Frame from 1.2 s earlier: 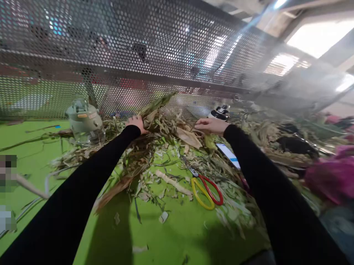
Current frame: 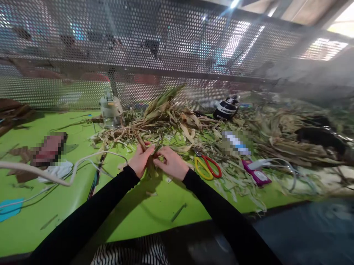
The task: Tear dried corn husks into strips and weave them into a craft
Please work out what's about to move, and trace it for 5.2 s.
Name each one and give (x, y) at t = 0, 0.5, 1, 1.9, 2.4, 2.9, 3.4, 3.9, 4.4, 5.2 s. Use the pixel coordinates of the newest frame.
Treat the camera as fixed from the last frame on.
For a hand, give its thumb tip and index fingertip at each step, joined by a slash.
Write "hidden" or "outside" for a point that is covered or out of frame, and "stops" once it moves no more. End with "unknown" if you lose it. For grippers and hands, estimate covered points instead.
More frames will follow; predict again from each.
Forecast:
broad pale corn husk: (150, 156) (154, 150) (153, 158) (193, 127) (194, 157) (148, 167) (151, 183) stops
small brown clump of husks: (188, 121) (188, 121) (188, 121) (188, 121) (188, 121) (188, 121) (188, 118) (200, 107) (157, 75) (144, 108)
yellowish cluster of husks with trailing strands: hidden hidden hidden (145, 159) (165, 155) (169, 162) (164, 147) stops
left hand: (155, 144)/(149, 144) (152, 149)/(148, 150) (147, 146)/(146, 151) (145, 149)/(145, 151) (162, 146)/(160, 138) (153, 160)/(150, 164) (153, 171)/(152, 179) (153, 171)/(152, 181) (154, 171)/(151, 182) (152, 170)/(156, 177)
right hand: (152, 161)/(155, 159) (161, 152)/(162, 157) (154, 155)/(153, 162) (193, 127)/(193, 124) (201, 165)/(200, 160) (172, 162)/(172, 159) (189, 123)/(192, 114) (201, 111)/(208, 101) (172, 82)/(169, 74) (146, 122)/(143, 119)

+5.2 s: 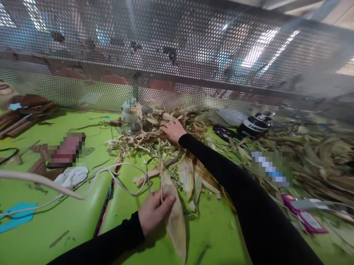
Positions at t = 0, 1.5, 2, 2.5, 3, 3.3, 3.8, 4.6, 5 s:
broad pale corn husk: (173, 210) (169, 200) (165, 192) (164, 193) (164, 191) (162, 187) (155, 165) (245, 256) (196, 184)
yellowish cluster of husks with trailing strands: (192, 174) (192, 174) (192, 174) (192, 174) (192, 174) (192, 174) (192, 174) (212, 176) (219, 176)
left hand: (175, 195)/(177, 202) (171, 184)/(170, 186) (167, 178)/(166, 182) (163, 176)/(165, 179) (160, 173)/(161, 175) (162, 174)/(160, 172) (150, 163)/(149, 161) (249, 254)/(252, 254) (195, 180)/(197, 184)
right hand: (165, 132)/(161, 128) (154, 131)/(158, 126) (178, 130)/(173, 135) (134, 124)/(141, 121) (128, 123)/(138, 118) (157, 133)/(162, 138) (157, 153)/(160, 158) outside/(305, 99) outside/(296, 92)

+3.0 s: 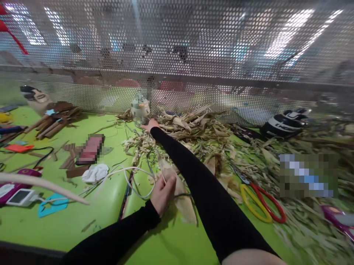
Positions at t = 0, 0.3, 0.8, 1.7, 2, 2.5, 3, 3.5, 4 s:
broad pale corn husk: (179, 193) (177, 189) (168, 167) outside (212, 188) (185, 216) (177, 215) (174, 209) (174, 205)
yellowish cluster of husks with trailing strands: (220, 169) (220, 169) (220, 169) (223, 167) (224, 166) (197, 153) (189, 145) (204, 141) (245, 105)
left hand: (175, 175)/(176, 177) (176, 176)/(174, 174) (163, 165)/(163, 162) outside (211, 183)/(213, 187) (188, 217)/(188, 214) (180, 215)/(178, 211) (180, 215)/(179, 210) (176, 210)/(176, 202)
right hand: (141, 125)/(150, 120) (171, 135)/(175, 140) (171, 155)/(174, 160) outside/(346, 96) unknown

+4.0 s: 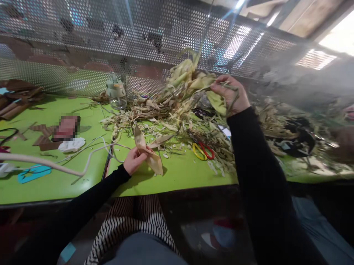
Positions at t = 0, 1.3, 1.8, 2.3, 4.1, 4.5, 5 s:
broad pale corn husk: (149, 152) (143, 162) (139, 158) (144, 161) (148, 136) (155, 141) (153, 152)
yellowish cluster of husks with trailing strands: (194, 82) (209, 149) (188, 229) hidden hidden hidden hidden
left hand: (150, 154)/(150, 151) (145, 164)/(145, 161) (142, 159)/(141, 156) (147, 159)/(144, 154) (148, 137)/(142, 138) (153, 140)/(148, 140) (148, 131)/(144, 136)
right hand: (209, 84)/(219, 82) (233, 161)/(226, 152) (202, 233)/(195, 225) unknown

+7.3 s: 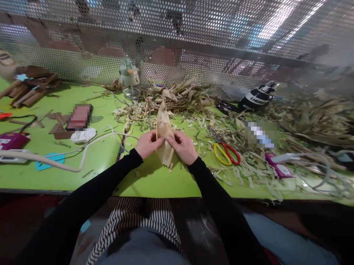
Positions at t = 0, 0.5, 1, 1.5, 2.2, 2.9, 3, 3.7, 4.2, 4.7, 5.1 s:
left hand: (167, 138)/(165, 137) (164, 138)/(162, 136) (162, 135)/(161, 134) (165, 134)/(165, 136) (166, 139)/(166, 136) (164, 138)/(162, 141) (164, 139)/(162, 142) (166, 141)/(163, 142) (160, 135)/(157, 137) (163, 136)/(158, 138) (164, 137)/(161, 135)
right hand: (166, 137)/(169, 141) (163, 138)/(169, 143) (167, 137)/(168, 139) (174, 130)/(171, 132) (164, 135)/(167, 135) (164, 136)/(169, 134) (164, 136)/(168, 136) (165, 135)/(168, 136) (159, 144)/(164, 137) (167, 138)/(168, 138) (170, 139)/(168, 139)

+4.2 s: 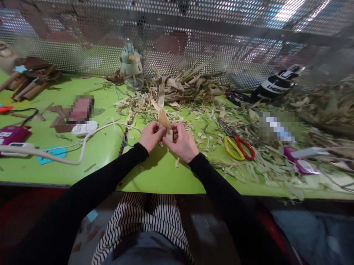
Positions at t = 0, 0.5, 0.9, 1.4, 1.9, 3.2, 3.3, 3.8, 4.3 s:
broad pale corn husk: (165, 123) (167, 123) (164, 126) (167, 126) (168, 127) (168, 128) (169, 129) (169, 124) (168, 128)
torn strip of pale husk: hidden hidden hidden hidden hidden (186, 125) (179, 129) hidden hidden
right hand: (164, 137)/(170, 130) (173, 131)/(174, 132) (177, 132)/(174, 132) (172, 131)/(176, 132) (173, 128)/(176, 130) (187, 120)/(187, 123) (181, 124)/(181, 126) (168, 129)/(170, 131) (168, 131)/(169, 131)

